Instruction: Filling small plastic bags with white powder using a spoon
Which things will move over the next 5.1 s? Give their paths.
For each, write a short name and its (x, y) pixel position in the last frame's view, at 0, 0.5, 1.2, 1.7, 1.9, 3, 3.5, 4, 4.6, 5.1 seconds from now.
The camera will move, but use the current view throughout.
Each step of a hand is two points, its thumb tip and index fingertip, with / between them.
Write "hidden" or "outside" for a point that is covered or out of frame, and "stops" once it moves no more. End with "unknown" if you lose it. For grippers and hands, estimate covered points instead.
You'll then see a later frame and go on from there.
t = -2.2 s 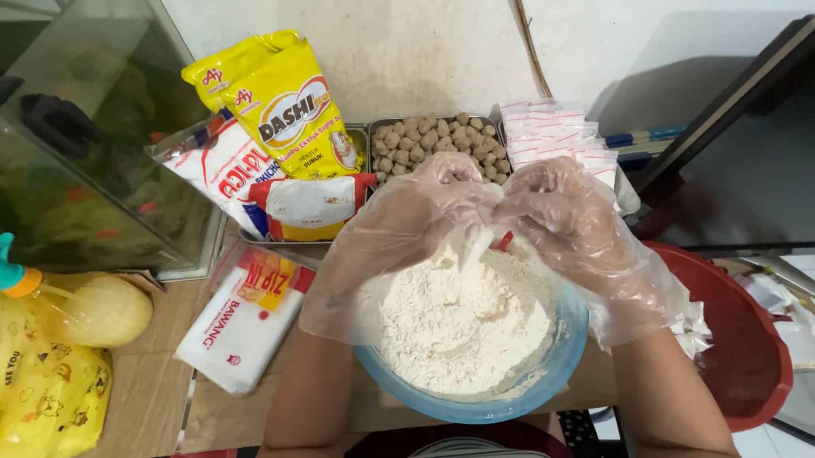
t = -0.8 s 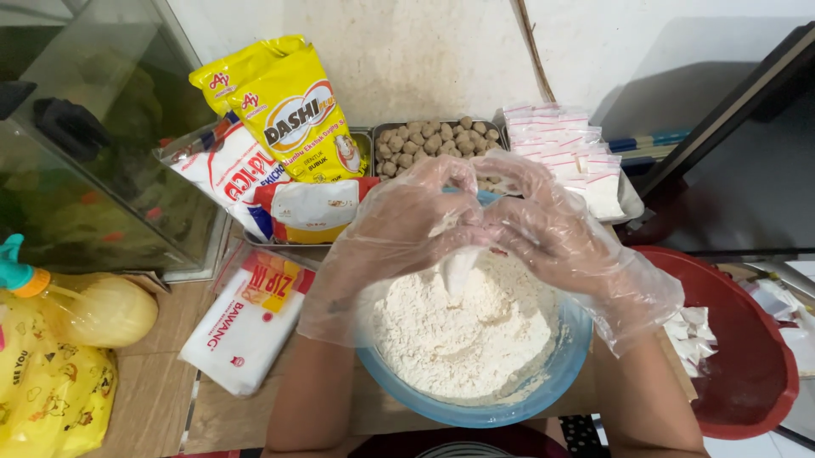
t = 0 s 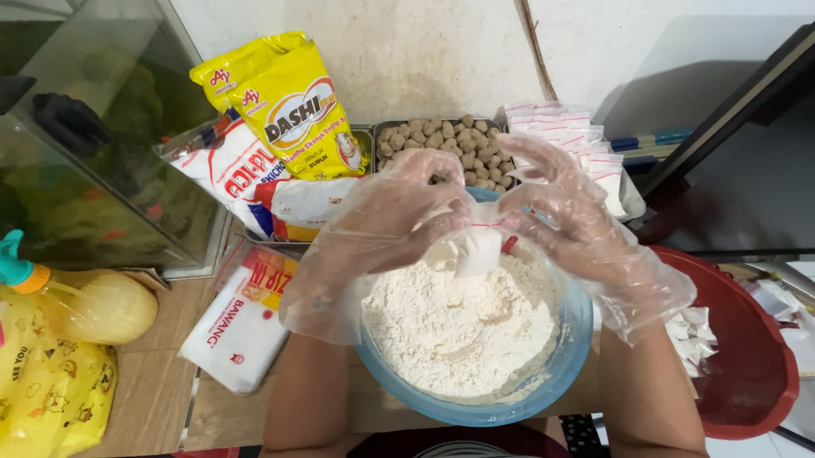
small zip bag of white powder: (479, 247) (481, 254) (480, 251) (473, 252) (466, 258) (490, 266) (479, 255) (468, 263) (457, 247) (474, 256)
left hand: (467, 215)/(464, 207) (477, 221)/(468, 207) (479, 228)/(461, 219) (470, 228)/(463, 216) (484, 239)/(471, 219) (488, 247)/(478, 233) (478, 229)/(466, 227) (474, 232)/(462, 227) (460, 230)/(462, 212) (479, 230)/(476, 217)
right hand: (505, 220)/(496, 219) (498, 225)/(490, 225) (500, 225)/(497, 222) (501, 223)/(493, 230) (486, 228)/(470, 232) (492, 233)/(476, 234) (493, 235)/(490, 233) (480, 224)/(482, 223) (484, 226)/(479, 225) (485, 229)/(485, 226)

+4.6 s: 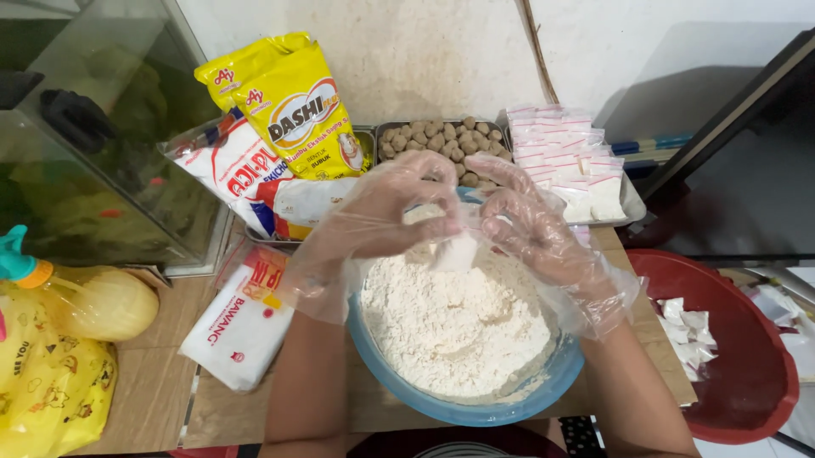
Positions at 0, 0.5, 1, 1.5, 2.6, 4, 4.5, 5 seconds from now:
small zip bag of white powder: (457, 247) (474, 256) (474, 256) (463, 222) (468, 219) (476, 222) stops
left hand: (461, 229)/(463, 212) (479, 229)/(476, 217) (477, 227)/(465, 215) (471, 208)/(458, 204) (468, 202)/(474, 188) (483, 197)/(478, 197) (485, 188)/(483, 182) (489, 193)/(486, 194)
right hand: (484, 226)/(479, 225) (485, 229)/(485, 226) (487, 221)/(485, 220) (515, 188)/(511, 179) (484, 205)/(487, 194) (493, 206)/(510, 187) (493, 201)/(524, 190) (495, 203)/(526, 191)

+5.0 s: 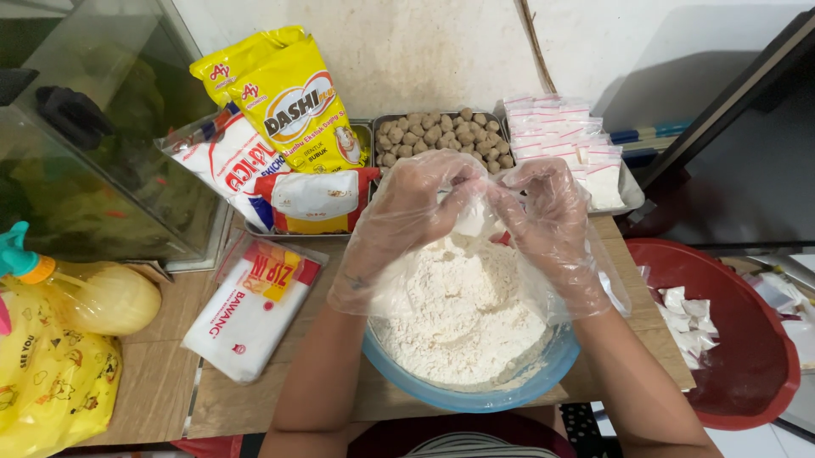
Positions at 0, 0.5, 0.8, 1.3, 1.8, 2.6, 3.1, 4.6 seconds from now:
left hand: (482, 180)/(479, 181) (476, 176)/(474, 184) (470, 169)/(466, 176) (483, 178)/(480, 173) (482, 181)/(474, 183) (486, 181)/(463, 185) (477, 164)/(468, 170) (478, 176)/(471, 183)
right hand: (490, 191)/(520, 178) (488, 189)/(517, 184) (494, 186)/(526, 186) (493, 188)/(529, 186) (497, 184)/(522, 189) (498, 189)/(509, 198) (487, 179)/(485, 181) (482, 193)/(482, 201)

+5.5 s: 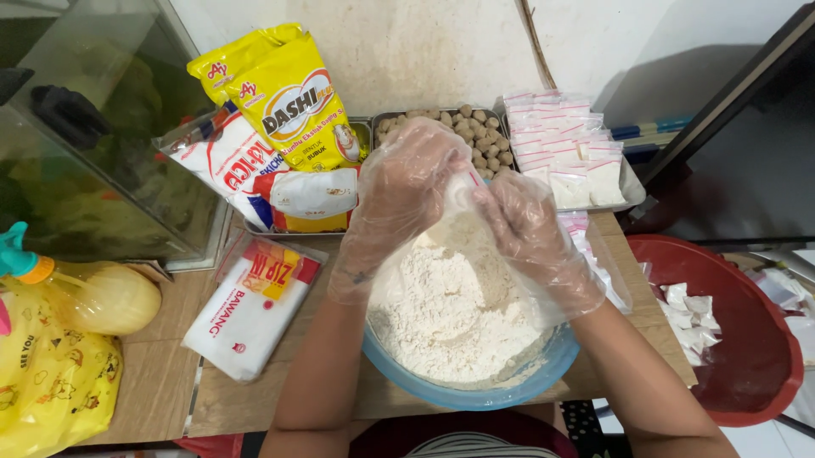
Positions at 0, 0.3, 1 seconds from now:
left hand: (462, 155)/(461, 164) (454, 146)/(453, 161) (456, 174)/(464, 177)

